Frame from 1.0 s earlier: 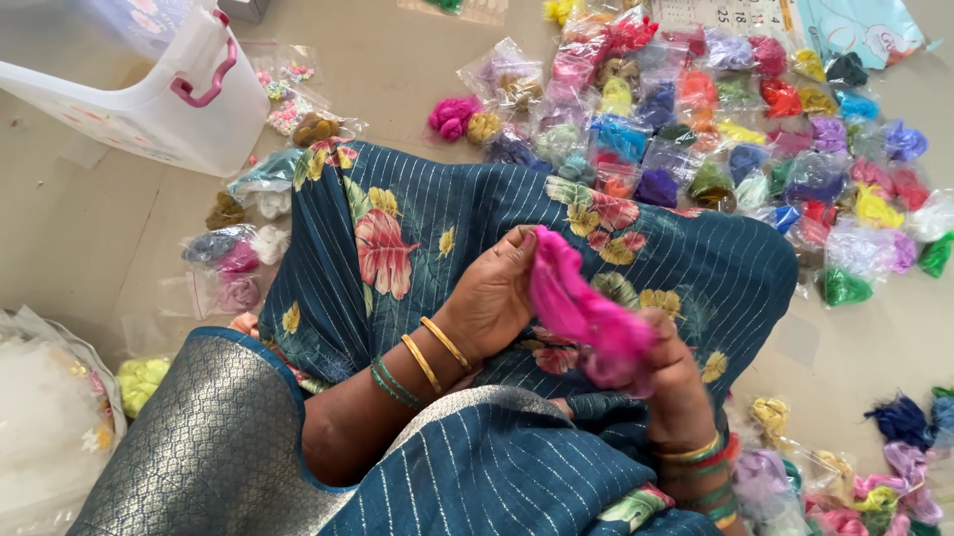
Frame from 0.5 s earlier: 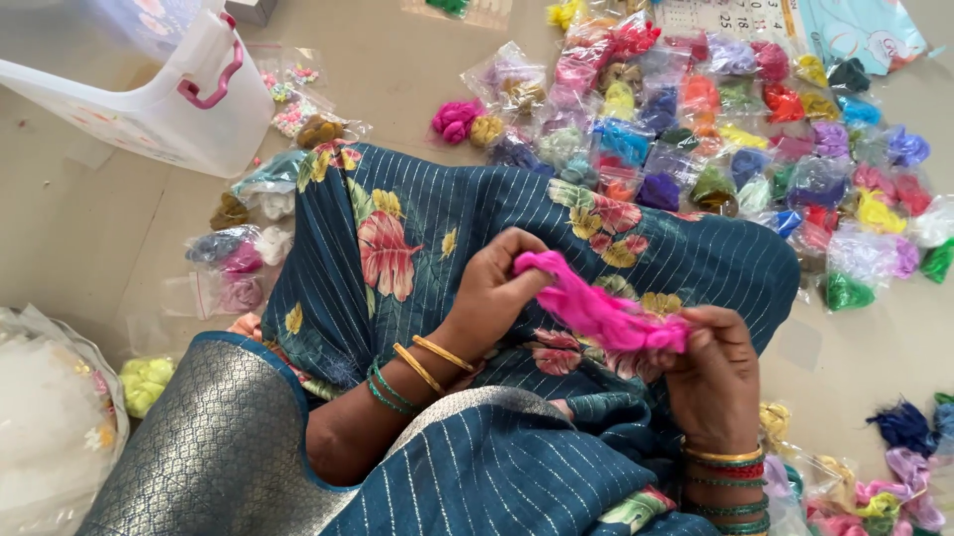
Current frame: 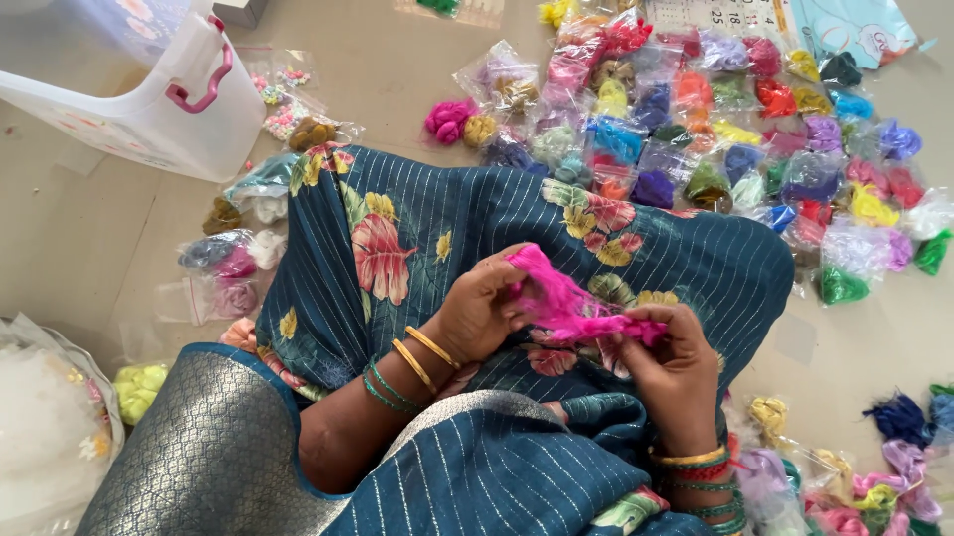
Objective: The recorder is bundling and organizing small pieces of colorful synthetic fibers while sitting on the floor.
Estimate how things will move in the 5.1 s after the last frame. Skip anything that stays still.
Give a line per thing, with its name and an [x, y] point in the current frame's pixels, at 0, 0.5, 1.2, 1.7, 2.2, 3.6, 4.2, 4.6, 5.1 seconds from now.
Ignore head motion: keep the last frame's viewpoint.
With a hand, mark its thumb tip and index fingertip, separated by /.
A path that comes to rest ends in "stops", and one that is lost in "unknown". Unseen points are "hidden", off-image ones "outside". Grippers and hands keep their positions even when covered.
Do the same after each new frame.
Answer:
bright pink fiber skein: [574, 310] [590, 307] [575, 280] [607, 295] [595, 307] [595, 326] [582, 328] stops
left hand: [520, 270]/[533, 264] [546, 266]/[540, 192] [442, 173]/[457, 145] [472, 192]/[499, 200] [504, 203]/[535, 213] [568, 310]/[570, 302] [575, 314]/[568, 308] [578, 317]/[564, 301] [577, 313]/[579, 302]
right hand: [617, 337]/[626, 314] [696, 308]/[702, 302] [693, 330]/[686, 306] [742, 343]/[731, 329] [601, 313]/[604, 267] [609, 313]/[596, 294] [594, 323]/[594, 307] [594, 319]/[599, 305] [601, 320]/[606, 312]

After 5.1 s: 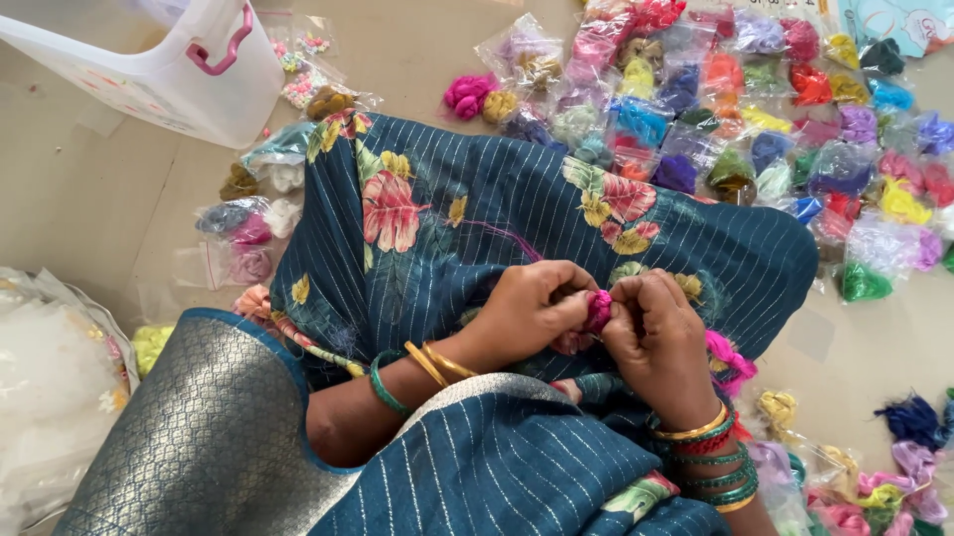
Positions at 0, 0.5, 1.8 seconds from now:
left hand: [589, 298]/[591, 287] [582, 308]/[593, 312] [592, 305]/[583, 294]

